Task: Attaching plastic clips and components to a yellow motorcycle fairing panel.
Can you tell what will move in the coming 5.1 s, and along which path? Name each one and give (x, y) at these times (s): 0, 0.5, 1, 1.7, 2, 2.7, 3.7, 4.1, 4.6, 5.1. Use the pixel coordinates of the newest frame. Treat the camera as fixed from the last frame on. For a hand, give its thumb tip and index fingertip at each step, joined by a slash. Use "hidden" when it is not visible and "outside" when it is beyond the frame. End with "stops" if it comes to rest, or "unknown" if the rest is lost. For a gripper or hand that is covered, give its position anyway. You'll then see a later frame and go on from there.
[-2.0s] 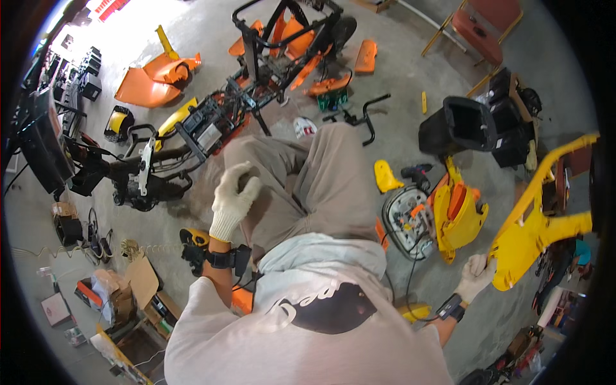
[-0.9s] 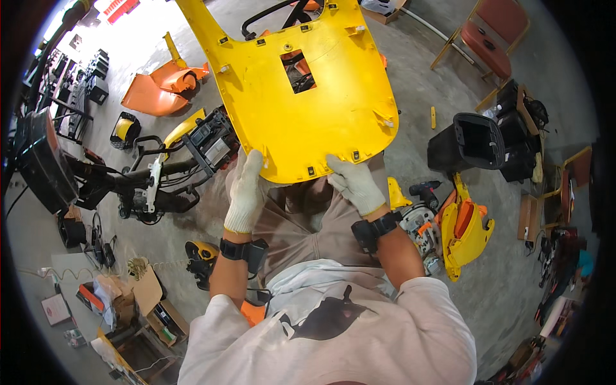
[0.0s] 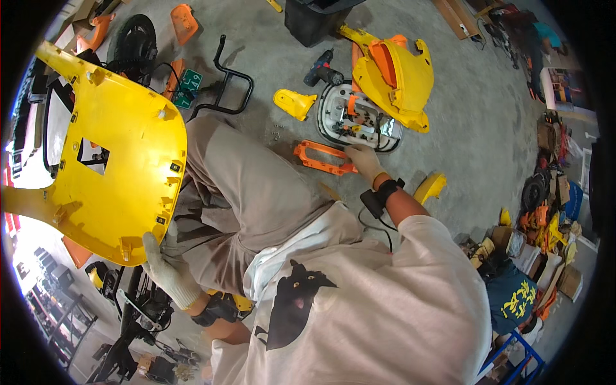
yellow fairing panel with rectangular cutout: (114, 162) (107, 165) (110, 167) (98, 178) (100, 174) (96, 185) (91, 195) stops
small orange plastic cover piece: (352, 104) (350, 103) (348, 102) (163, 176) (161, 187) (167, 197) (159, 213) (159, 217) (153, 199) (178, 192)
left hand: (146, 235)/(139, 223) (137, 268)/(125, 253) (146, 259)/(133, 244) (153, 246)/(140, 232) (159, 239)/(142, 227) (152, 244)/(138, 227) (144, 249)/(129, 234) stops
right hand: (347, 146)/(346, 151) (344, 118)/(345, 118) (351, 113)/(351, 107) (195, 160)/(183, 153) (184, 174)/(173, 159) (172, 172)/(158, 173) (177, 195)/(155, 198) (184, 200)/(164, 203) (169, 190)/(148, 181) (158, 177)/(162, 165)

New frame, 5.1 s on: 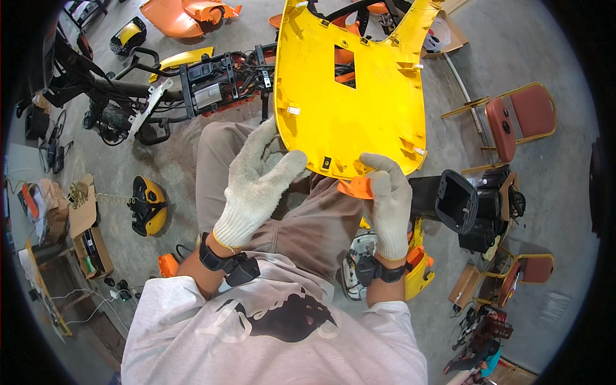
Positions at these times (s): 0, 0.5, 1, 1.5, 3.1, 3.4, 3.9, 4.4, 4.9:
small orange plastic cover piece: (357, 188) (368, 164) (347, 168) (350, 159) (331, 158) (333, 160) (331, 161) (333, 161) (355, 165)
left hand: (300, 156)/(281, 121) (301, 155)/(282, 120) (299, 153)/(279, 117) (295, 144)/(277, 111) (291, 138)/(276, 107) (291, 138)/(275, 107) (293, 138)/(277, 108) (300, 136)/(280, 106) (312, 130)/(312, 127)
right hand: (375, 173)/(364, 163) (366, 174)/(374, 148) (350, 182)/(359, 149) (355, 170)/(363, 148) (327, 171)/(335, 143) (335, 173)/(343, 151) (335, 173)/(343, 161) (336, 172)/(343, 163) (343, 177)/(351, 163)

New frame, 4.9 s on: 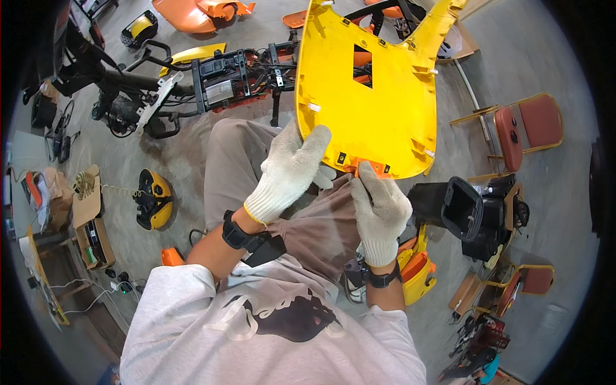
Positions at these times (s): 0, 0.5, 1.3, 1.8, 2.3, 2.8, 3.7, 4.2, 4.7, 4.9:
yellow fairing panel with rectangular cutout: (364, 92) (367, 89) (351, 96) (345, 79) (344, 75) (345, 70) (350, 70) stops
small orange plastic cover piece: (368, 168) (369, 170) (317, 142) (294, 121) (293, 116) (290, 112) (294, 112) (294, 107) stops
left hand: (326, 131)/(326, 128) (319, 131)/(318, 128) (278, 108)/(284, 102) (268, 103)/(269, 96) (272, 100)/(268, 90) (264, 96)/(267, 91) (272, 97)/(273, 93) (269, 95)/(273, 91) (275, 96)/(278, 92) (273, 99)/(275, 87)
right hand: (355, 180)/(364, 166) (356, 190)/(392, 161) (347, 266)/(341, 270) (337, 270)/(330, 268) (347, 264)/(341, 262) (341, 268)/(346, 261) (347, 269)/(346, 267) (338, 268)/(345, 268) (338, 273)/(343, 272) (347, 274)/(344, 275)

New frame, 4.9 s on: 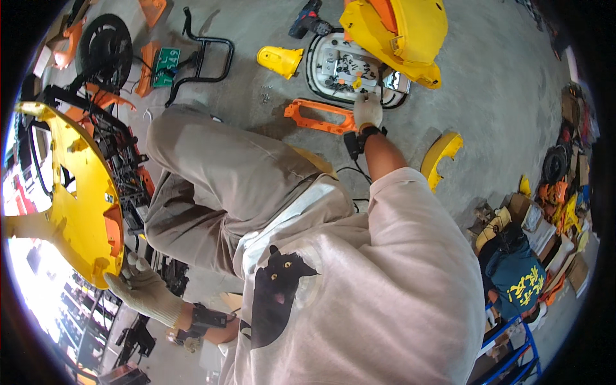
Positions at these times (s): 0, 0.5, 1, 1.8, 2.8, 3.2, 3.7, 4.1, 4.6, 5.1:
small orange plastic cover piece: (114, 229) (117, 230) (117, 229) (118, 230) (117, 228) (120, 232) (123, 238) (136, 222) (136, 195) (127, 200)
left hand: (110, 277)/(107, 255) (112, 280)/(110, 258) (111, 280)/(109, 260) (112, 278)/(110, 259) (113, 279)/(111, 260) (116, 283)/(114, 263) (116, 288)/(115, 268) (122, 279)/(122, 260) (128, 256)/(131, 236) (132, 244)/(133, 225)
right hand: (362, 94)/(364, 96) (359, 89)/(366, 83) (341, 99)/(339, 88) (347, 92)/(350, 82) (352, 99)/(357, 87) (348, 81)/(350, 84) (344, 81)/(349, 84) (340, 81)/(348, 82) (253, 63)/(247, 62) (150, 171)/(136, 153)

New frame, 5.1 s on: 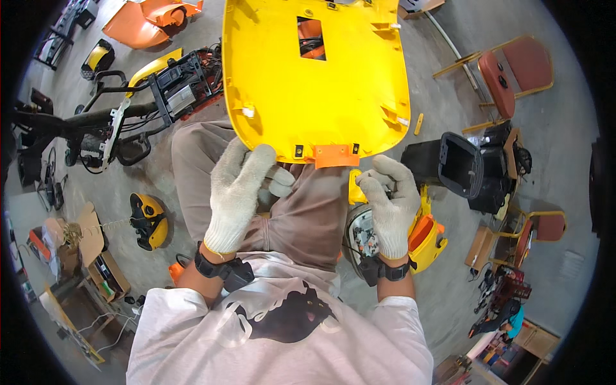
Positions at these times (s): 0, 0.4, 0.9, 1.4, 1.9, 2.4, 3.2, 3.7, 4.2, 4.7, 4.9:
small orange plastic cover piece: (335, 156) (332, 156) (329, 155) (318, 155) (318, 154) (323, 151) (325, 149) (324, 150) (322, 150) (331, 154) (331, 153)
small dark screw: hidden hidden hidden hidden hidden hidden (398, 174) (382, 177) (354, 157) (351, 151) (349, 151)
left hand: (263, 149)/(268, 138) (263, 144)/(271, 137) (268, 145)/(268, 132) (265, 140)/(265, 130) (261, 136)/(261, 125) (258, 136)/(255, 122) (256, 134)/(257, 121) (260, 137)/(260, 124) (264, 132)/(264, 118) (276, 123)/(276, 119) (276, 122)/(275, 116)
right hand: (362, 180)/(373, 165) (360, 165)/(359, 151) (353, 151)/(340, 121) (345, 153)/(331, 140) (344, 150)/(331, 131) (387, 118)/(396, 86) (394, 182)/(396, 151) (375, 191)/(380, 164) (364, 165)/(364, 148) (366, 158)/(367, 148) (365, 159)/(366, 149)

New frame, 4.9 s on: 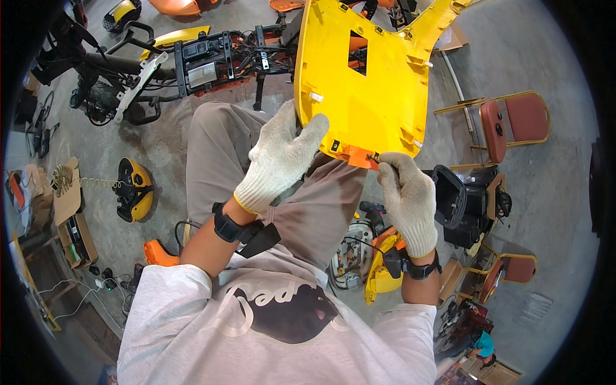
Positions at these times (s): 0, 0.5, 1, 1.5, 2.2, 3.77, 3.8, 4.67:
right hand: (385, 168)/(387, 160) (378, 171)/(381, 162) (380, 169)/(382, 163) (378, 167)/(382, 161) (373, 162)/(378, 155) (379, 159)/(379, 141) stops

